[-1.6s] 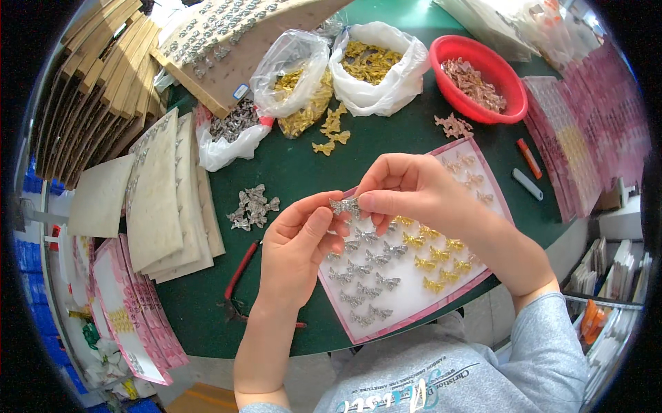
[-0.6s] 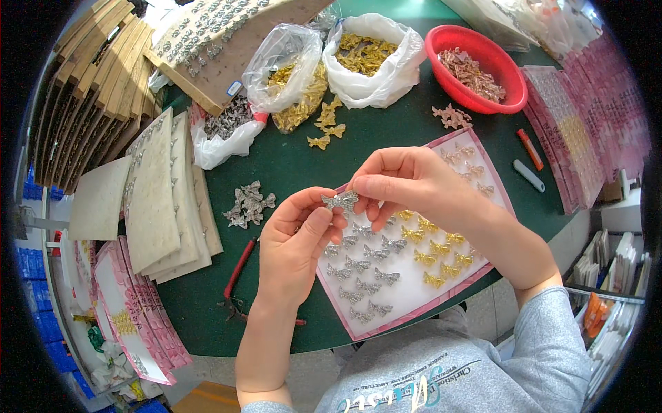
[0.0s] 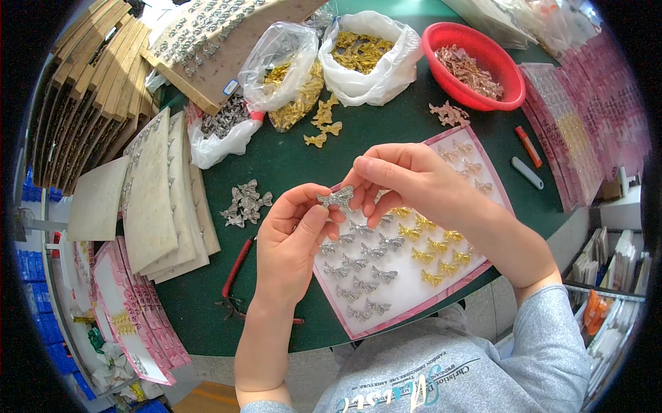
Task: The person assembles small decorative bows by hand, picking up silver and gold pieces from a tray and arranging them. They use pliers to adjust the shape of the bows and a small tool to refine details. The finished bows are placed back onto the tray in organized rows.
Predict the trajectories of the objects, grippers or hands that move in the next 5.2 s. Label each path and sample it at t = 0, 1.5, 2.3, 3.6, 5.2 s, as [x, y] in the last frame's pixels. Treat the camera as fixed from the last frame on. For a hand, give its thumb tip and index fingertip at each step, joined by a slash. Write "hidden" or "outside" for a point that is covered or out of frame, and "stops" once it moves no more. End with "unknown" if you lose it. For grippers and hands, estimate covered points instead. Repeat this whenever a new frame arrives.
silver bow ring: [336, 198] [401, 260] stops
silver bow ring: hidden [291, 202] [306, 195] [368, 202] [364, 209]
left hand: [321, 208]/[326, 190] [288, 205]/[291, 166] [292, 197]/[325, 182] [351, 224]/[351, 191] [350, 221]/[352, 202]
right hand: [363, 163]/[354, 189] [431, 271]/[420, 263] [427, 284]/[417, 270] [384, 198]/[383, 196] [384, 188]/[369, 199]

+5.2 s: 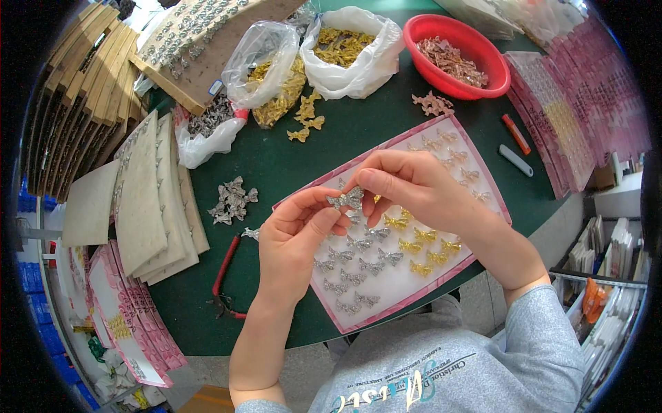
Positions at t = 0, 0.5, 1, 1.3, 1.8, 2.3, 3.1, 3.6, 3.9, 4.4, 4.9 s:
silver bow ring: [346, 200] [346, 199] [345, 198] [345, 198] [340, 196] [331, 199] [369, 257] [389, 287] [384, 290] stops
left hand: [333, 212]/[335, 194] [331, 210]/[335, 193] [331, 211]/[333, 192] [331, 210]/[333, 193] [327, 208]/[330, 191] [332, 207]/[338, 191] [119, 216]/[118, 216] [110, 206]/[108, 204] [108, 206]/[106, 203] [105, 212]/[102, 207] [132, 229]/[130, 215]

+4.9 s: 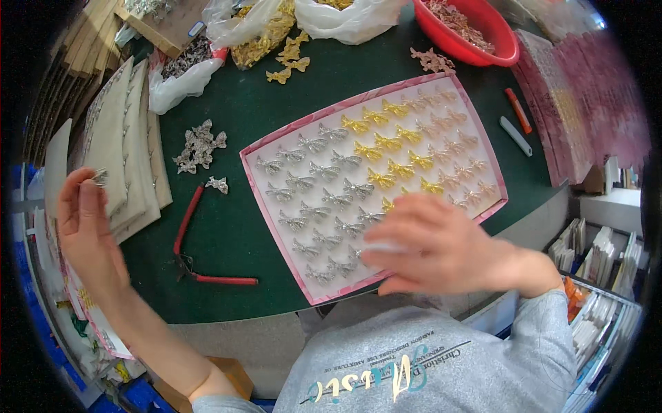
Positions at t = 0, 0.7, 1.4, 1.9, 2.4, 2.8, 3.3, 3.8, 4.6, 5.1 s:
silver bow ring: [99, 178] [337, 143] [333, 134] stops
left hand: [89, 183]/[89, 168] [318, 143]/[321, 125] [319, 155]/[319, 123] [319, 154]/[320, 124] [320, 154]/[320, 125] [319, 154]/[319, 124] [315, 148]/[318, 123] stops
right hand: [394, 273]/[382, 245] [357, 137]/[345, 131] [363, 120]/[352, 125] [361, 120]/[352, 124] [361, 124]/[352, 124] [361, 126]/[352, 126] [360, 126]/[351, 127] [371, 103]/[346, 127] stops

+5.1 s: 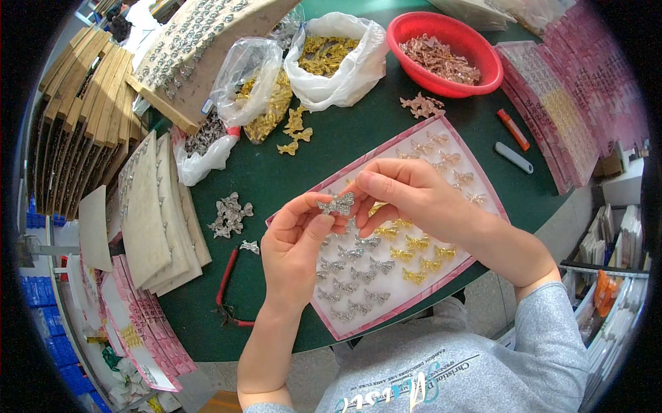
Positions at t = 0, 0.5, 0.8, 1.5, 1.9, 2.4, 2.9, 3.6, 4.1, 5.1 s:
silver bow ring: [337, 204] [335, 205] [342, 211] [377, 245] [379, 242] [373, 239] [360, 234] [382, 207] [383, 190] [361, 158]
orange lighter: [513, 129] [513, 129] [513, 129] [513, 129] [513, 129] [513, 129] [513, 129] [511, 110] [425, 164] [420, 174]
right hand: [366, 175]/[348, 196] [359, 192]/[347, 199] [365, 205]/[355, 202] [394, 235]/[387, 228] [390, 230]/[385, 224] [383, 225]/[379, 221] [400, 224]/[395, 204] [505, 124]/[502, 114] [410, 197]/[406, 180] [424, 154]/[408, 198]

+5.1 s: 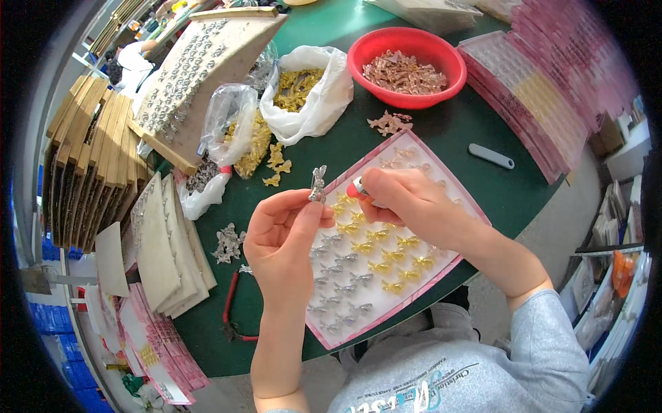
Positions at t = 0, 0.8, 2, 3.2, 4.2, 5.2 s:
silver bow ring: [318, 185] [325, 191] [337, 197] [339, 197] [371, 211] [393, 216]
orange lighter: [367, 192] [367, 192] [366, 202] [365, 202] [497, 123] [502, 129]
light blue utility knife: [491, 156] [491, 156] [491, 156] [491, 156] [488, 156] [434, 229]
left hand: [311, 207]/[306, 192] [316, 214]/[311, 200] [332, 217]/[321, 207] [333, 217]/[319, 208] [355, 225]/[360, 210] [376, 231]/[383, 214]
right hand: [366, 174]/[365, 214] [367, 179]/[360, 215] [369, 190]/[375, 220] [369, 185]/[381, 223] [494, 162]/[496, 143] [430, 243]/[424, 220]

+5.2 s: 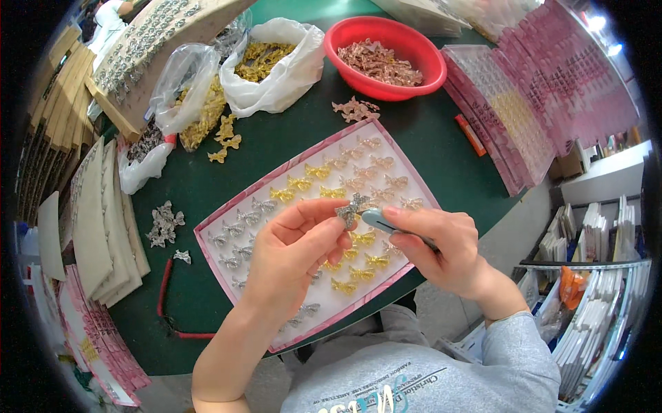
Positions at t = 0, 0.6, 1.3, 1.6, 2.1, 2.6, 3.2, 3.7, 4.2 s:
silver bow ring: [353, 209] [357, 212] [357, 212] [394, 207] [499, 220] [509, 231] [507, 234] [502, 236] [502, 236]
light blue utility knife: [397, 227] [390, 231] [396, 235] [429, 231] [520, 257] [520, 253] [514, 252] [516, 258] [511, 259]
left hand: [333, 223]/[341, 205] [339, 228]/[347, 207] [335, 229]/[344, 210] [376, 221]/[381, 205] [491, 225]/[488, 216] [503, 235]/[501, 227] [502, 235]/[498, 230] [498, 237]/[494, 231] [497, 237]/[491, 231]
right hand: [393, 242]/[391, 216] [394, 245]/[391, 218] [391, 243]/[392, 219] [423, 240]/[427, 214] [531, 260]/[524, 244] [513, 263]/[532, 250] [508, 262]/[527, 248] [508, 263]/[523, 248] [507, 263]/[514, 246]

